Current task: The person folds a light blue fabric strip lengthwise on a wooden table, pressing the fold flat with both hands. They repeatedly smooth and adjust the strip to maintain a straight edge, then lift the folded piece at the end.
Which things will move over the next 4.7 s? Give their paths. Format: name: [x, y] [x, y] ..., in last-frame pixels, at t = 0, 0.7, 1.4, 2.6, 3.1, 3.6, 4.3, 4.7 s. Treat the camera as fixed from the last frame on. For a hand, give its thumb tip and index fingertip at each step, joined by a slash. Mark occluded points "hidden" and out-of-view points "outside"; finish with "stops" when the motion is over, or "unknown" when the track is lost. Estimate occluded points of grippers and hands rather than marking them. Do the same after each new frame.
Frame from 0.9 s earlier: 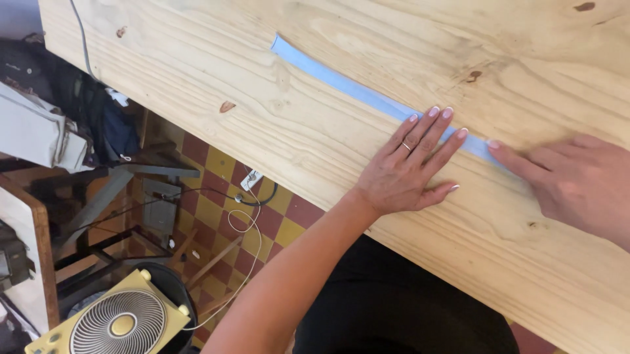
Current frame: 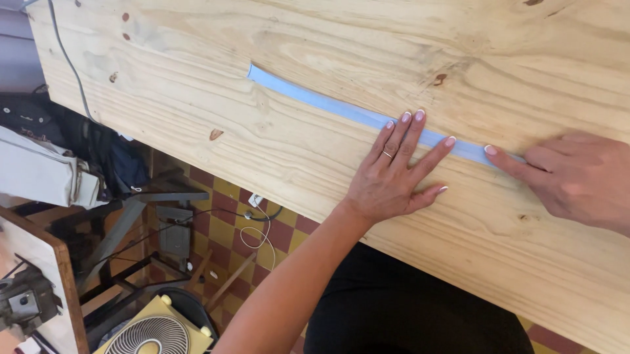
light blue fabric strip: [379, 121] [382, 122] [372, 121] [394, 127] [390, 126] [388, 125] [393, 136] [391, 137]
left hand: [447, 187]/[451, 139] [445, 184]/[450, 139] [442, 184]/[445, 140] [485, 208]/[490, 158] [501, 220]/[495, 156] [507, 213]/[496, 152] [369, 194]/[364, 192] [335, 252]/[325, 271]
right hand: [529, 170]/[492, 149] [537, 169]/[514, 158] [540, 179]/[501, 159] [540, 201]/[527, 174] [572, 184]/[532, 164] [558, 204]/[546, 182] [606, 245]/[567, 223] [557, 180]/[573, 159]

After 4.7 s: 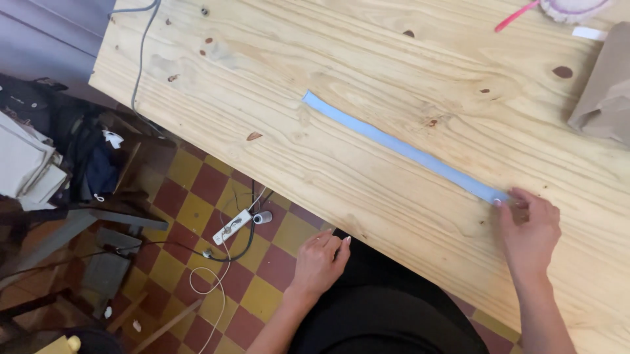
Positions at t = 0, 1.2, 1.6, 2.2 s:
light blue fabric strip: [406, 149] [317, 119] [341, 118] [438, 150]
left hand: [349, 238]/[336, 256] [406, 214]/[451, 149] [406, 154]/[428, 152] [413, 152]/[442, 150]
right hand: [503, 205]/[512, 191] [458, 193]/[465, 182] [540, 234]/[551, 226] [611, 254]/outside

